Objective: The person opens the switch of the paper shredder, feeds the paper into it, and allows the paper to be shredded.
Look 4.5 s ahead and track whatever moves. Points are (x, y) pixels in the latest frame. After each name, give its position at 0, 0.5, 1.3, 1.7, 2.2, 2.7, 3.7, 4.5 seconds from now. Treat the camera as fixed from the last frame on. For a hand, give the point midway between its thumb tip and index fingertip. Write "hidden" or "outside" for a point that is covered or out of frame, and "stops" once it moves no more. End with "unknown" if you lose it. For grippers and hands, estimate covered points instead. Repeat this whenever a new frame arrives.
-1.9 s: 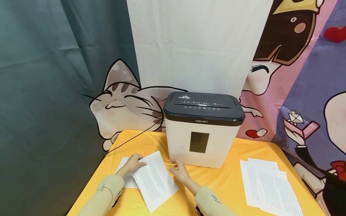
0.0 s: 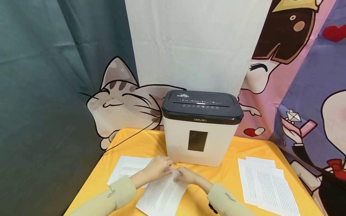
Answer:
printed half sheet of paper: (163, 193) (166, 186) (176, 168) (181, 165) (184, 157) (189, 149) (193, 126) (202, 101)
left hand: (173, 170) (165, 164) (156, 164) (164, 164) (168, 156) (170, 147) (169, 125) (177, 99)
right hand: (174, 182) (179, 179) (190, 166) (194, 164) (201, 158) (206, 150) (216, 132) (225, 105)

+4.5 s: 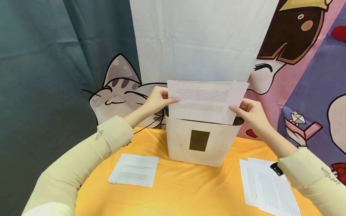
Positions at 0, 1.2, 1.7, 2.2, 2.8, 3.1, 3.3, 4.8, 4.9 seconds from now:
printed half sheet of paper: (205, 101) (207, 88) (205, 90) (205, 93) (204, 95) (204, 96) (204, 97) hidden hidden
left hand: (180, 98) (184, 84) (183, 87) (183, 92) (182, 95) (181, 96) (182, 97) (172, 103) (171, 104)
right hand: (229, 105) (228, 91) (226, 93) unknown

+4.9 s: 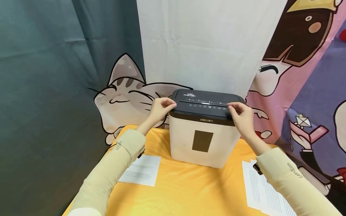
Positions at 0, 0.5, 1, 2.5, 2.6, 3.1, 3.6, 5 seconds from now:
left hand: (175, 104) (169, 115) (162, 130) (127, 170) (126, 169) (121, 163) (120, 166) (128, 176)
right hand: (228, 105) (221, 115) (213, 133) (169, 166) (167, 168) (161, 171) (161, 172) (171, 164)

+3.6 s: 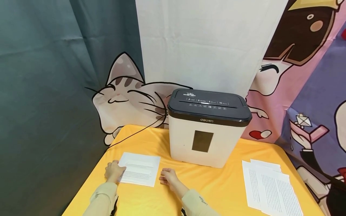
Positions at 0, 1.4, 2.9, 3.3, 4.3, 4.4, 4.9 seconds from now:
printed half sheet of paper with torn edge: (138, 169) (142, 177) (176, 197) (180, 194) (186, 178) (186, 176) (186, 165)
left hand: (119, 166) (127, 176) (165, 182) (171, 178) (167, 160) (168, 163) (169, 165)
right hand: (161, 172) (171, 164) (170, 176) (177, 179) (195, 167) (196, 165) (201, 160)

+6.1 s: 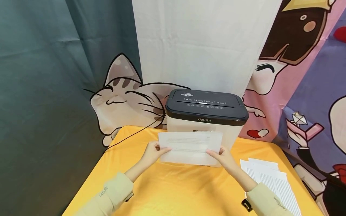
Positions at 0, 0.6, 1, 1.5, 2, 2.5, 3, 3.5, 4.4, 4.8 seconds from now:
printed half sheet of paper with torn edge: (190, 148) (197, 137) (199, 129) (205, 111) (209, 93) (206, 88) (207, 87) (208, 87) (206, 92) (206, 96)
left hand: (170, 148) (174, 137) (174, 129) (179, 109) (184, 90) (183, 84) (184, 84) (182, 84) (181, 87) (181, 91)
right hand: (206, 149) (215, 141) (218, 135) (227, 114) (232, 94) (229, 88) (229, 88) (231, 89) (231, 96) (231, 101)

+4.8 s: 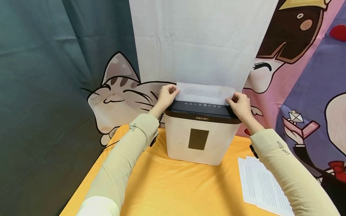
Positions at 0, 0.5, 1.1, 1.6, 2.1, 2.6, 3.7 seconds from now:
left hand: (179, 89) (181, 91) (184, 93) (188, 98) (191, 108) (199, 126) (232, 171)
right hand: (228, 100) (225, 98) (225, 100) (230, 103) (241, 109) (259, 121) (289, 168)

